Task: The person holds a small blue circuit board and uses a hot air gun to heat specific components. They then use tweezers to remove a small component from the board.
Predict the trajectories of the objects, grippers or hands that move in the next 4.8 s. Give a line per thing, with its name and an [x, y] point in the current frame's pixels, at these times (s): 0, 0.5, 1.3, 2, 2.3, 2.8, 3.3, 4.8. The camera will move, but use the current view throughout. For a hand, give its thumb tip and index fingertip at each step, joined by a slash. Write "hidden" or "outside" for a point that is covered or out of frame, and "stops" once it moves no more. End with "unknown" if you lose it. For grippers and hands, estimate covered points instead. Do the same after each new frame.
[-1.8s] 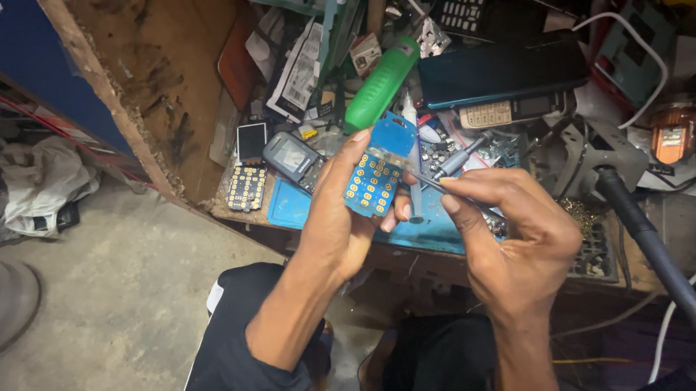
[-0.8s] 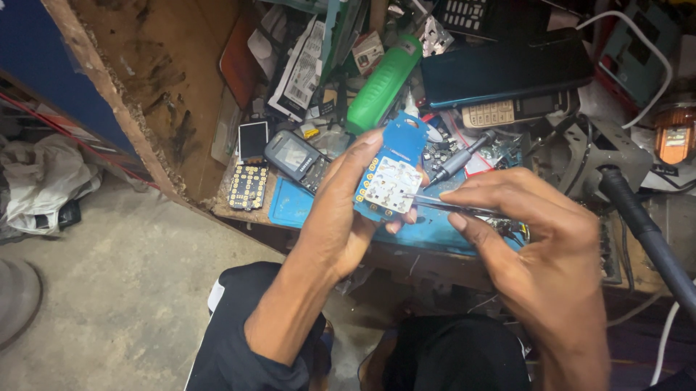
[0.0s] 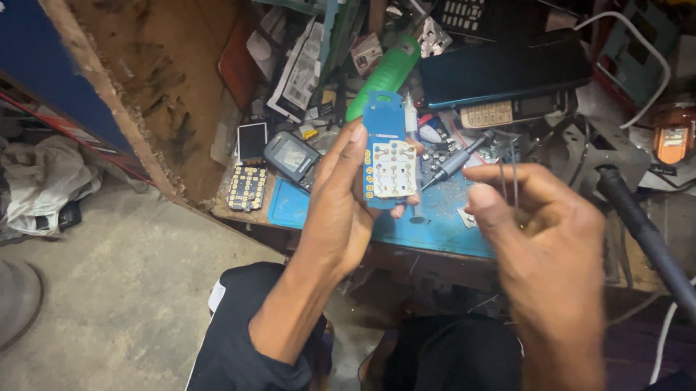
blue phone circuit board: [386, 150] [423, 167] [427, 163] [437, 164] stops
white keypad dome sheet: [394, 169] [431, 192] stops
metal tweezers: [510, 187] [494, 189] [487, 186] [499, 184] [501, 184] [501, 184] [501, 184] [494, 181]
left hand: [354, 129]/[392, 114] [401, 150]/[428, 132] [407, 149]/[433, 134] [433, 180]/[439, 125] [428, 182]/[437, 127] [427, 183]/[436, 130] [426, 184]/[434, 131] [425, 172]/[431, 121]
right hand: [469, 190]/[472, 175] [446, 193]/[445, 187] [444, 194]/[442, 186] [454, 194]/[456, 193] [457, 193]/[456, 192] [456, 193]/[457, 193] [457, 192]/[457, 192] [449, 199]/[450, 191]

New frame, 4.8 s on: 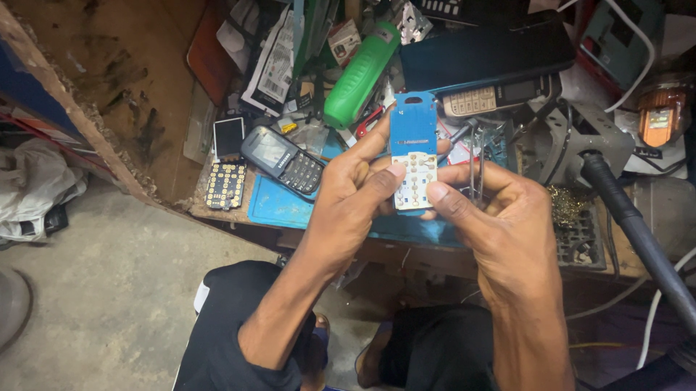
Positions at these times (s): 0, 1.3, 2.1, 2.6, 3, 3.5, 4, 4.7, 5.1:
blue phone circuit board: [414, 153] [422, 155] [422, 156] [428, 163] [438, 164] [445, 159] [448, 159] [428, 140] [428, 139]
white keypad dome sheet: [414, 181] [420, 181] [420, 183] [423, 190] [429, 193] [432, 187] [432, 187] [419, 169] [419, 167]
metal tweezers: [476, 169] [479, 172] [479, 172] [481, 168] [489, 169] [496, 165] [500, 165] [485, 180] [477, 183]
left hand: [403, 162]/[410, 108] [414, 195]/[406, 102] [423, 200]/[410, 104] [424, 205]/[418, 112] [428, 211]/[427, 114] [417, 202]/[416, 143] [416, 206]/[435, 166] [410, 194]/[419, 143] [411, 196]/[418, 141]
right hand: [430, 190]/[433, 182] [436, 192]/[438, 183] [432, 192]/[436, 183] [438, 183]/[446, 173] [447, 183]/[450, 178] [452, 183]/[456, 174] [454, 182]/[459, 173] [436, 183]/[450, 165] [422, 188]/[432, 161]

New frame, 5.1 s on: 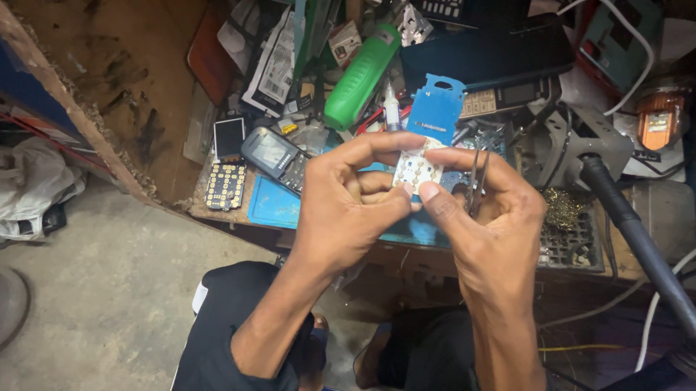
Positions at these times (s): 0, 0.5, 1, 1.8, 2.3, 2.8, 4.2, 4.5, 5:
blue phone circuit board: [428, 139] [427, 139] [433, 139] [432, 138] [425, 130] [432, 132] [429, 137] [422, 138] [413, 140]
left hand: [411, 196]/[419, 141] [406, 192]/[416, 136] [396, 191]/[422, 134] [410, 182]/[419, 135] [402, 181]/[415, 126] [409, 180]/[420, 127] [413, 174]/[418, 133] [422, 168]/[413, 143] [405, 160]/[401, 137]
right hand: [423, 188]/[433, 161] [423, 192]/[435, 150] [426, 192]/[441, 146] [431, 194]/[442, 147] [438, 187]/[455, 119] [426, 181]/[436, 150] [431, 183]/[437, 151] [421, 178]/[431, 147] [412, 184]/[418, 151]

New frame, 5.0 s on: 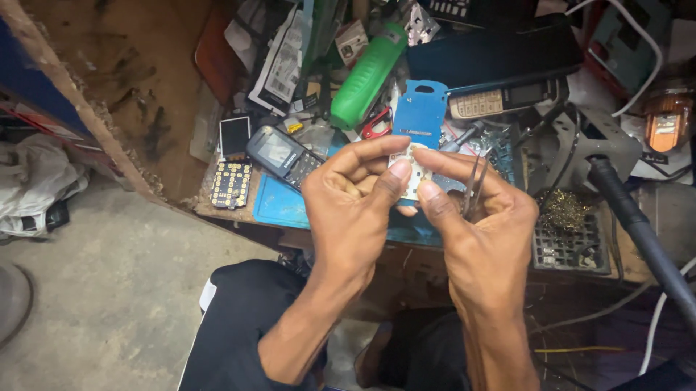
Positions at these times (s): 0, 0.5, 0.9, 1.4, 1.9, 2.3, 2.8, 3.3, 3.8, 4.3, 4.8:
blue phone circuit board: [416, 142] [434, 151] [435, 152] [455, 162] [456, 162] [451, 159] [452, 162] [423, 144] [417, 144] [427, 142] [418, 142]
white keypad dome sheet: [411, 172] [426, 178] [427, 180] [437, 191] [438, 191] [435, 189] [436, 192] [413, 174] [411, 174] [423, 175] [415, 175]
metal tweezers: [475, 187] [496, 191] [494, 187] [505, 182] [511, 177] [509, 176] [514, 183] [483, 188] [473, 188] [491, 194] [483, 191]
left hand: [408, 163]/[404, 139] [420, 171]/[399, 142] [424, 175]/[412, 138] [436, 183]/[432, 145] [433, 182]/[432, 145] [431, 179]/[428, 141] [432, 182]/[429, 148] [408, 169]/[398, 131] [402, 167]/[407, 151] [410, 167]/[427, 147] [410, 167]/[420, 143]
right hand: [416, 186]/[422, 154] [429, 173]/[440, 166] [433, 173]/[464, 139] [447, 173]/[451, 182] [457, 170]/[453, 181] [456, 175]/[447, 179] [451, 180]/[452, 185] [427, 187]/[439, 166] [414, 190]/[424, 169] [428, 192]/[464, 147] [424, 186]/[432, 156]

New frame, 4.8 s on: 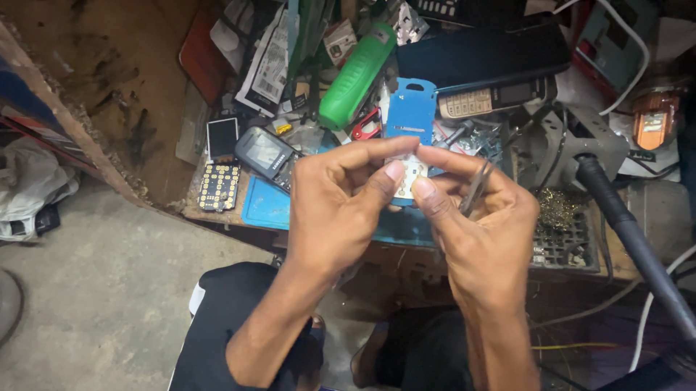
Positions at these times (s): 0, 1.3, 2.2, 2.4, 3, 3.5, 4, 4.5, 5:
blue phone circuit board: [410, 141] [420, 133] [415, 132] [414, 132] [415, 131] [422, 131] stops
white keypad dome sheet: [408, 174] [419, 165] [415, 168] [415, 167] [414, 166] [422, 166] stops
metal tweezers: [475, 189] [484, 187] [482, 190] [482, 192] [483, 192] [491, 192] [489, 195] stops
left hand: [402, 166]/[413, 142] [414, 174]/[425, 134] [413, 182]/[417, 136] [412, 182]/[415, 137] [409, 172]/[418, 136] [420, 186]/[424, 136] [418, 189]/[399, 120] [419, 180]/[399, 130] [412, 191]/[420, 142]
right hand: [416, 185]/[425, 154] [423, 177]/[438, 146] [433, 181]/[436, 149] [432, 180]/[434, 150] [426, 180]/[434, 147] [442, 180]/[445, 145] [432, 184]/[440, 151] stops

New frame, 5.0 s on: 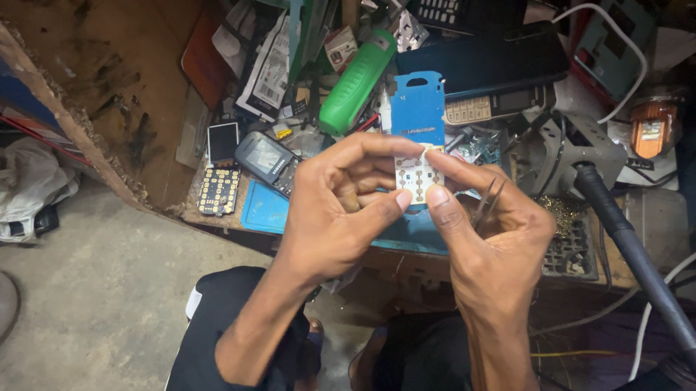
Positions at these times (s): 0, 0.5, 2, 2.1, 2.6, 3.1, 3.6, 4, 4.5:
blue phone circuit board: [419, 141] [423, 137] [417, 141] [422, 140] [381, 157] [368, 168] [392, 163] [382, 161] [374, 157]
white keypad dome sheet: [420, 174] [423, 172] [416, 173] [420, 172] [388, 186] [379, 198] [402, 194] [393, 192] [387, 187]
metal tweezers: [487, 204] [492, 201] [497, 203] [502, 204] [474, 207] [467, 210] [483, 200] [482, 197] [480, 203]
left hand: [409, 197]/[417, 149] [409, 209]/[421, 145] [409, 195]/[419, 148] [408, 202]/[412, 140] [401, 178]/[355, 115] [383, 165]/[354, 127] [355, 147]/[385, 97] [346, 141]/[375, 92] [337, 140]/[366, 88]
right hand: [429, 190]/[438, 158] [431, 189]/[441, 152] [429, 191]/[450, 157] [433, 189]/[454, 158] [406, 206]/[417, 171] [397, 216]/[403, 178] [424, 207]/[427, 171] [436, 196]/[423, 168] [422, 202]/[422, 182]

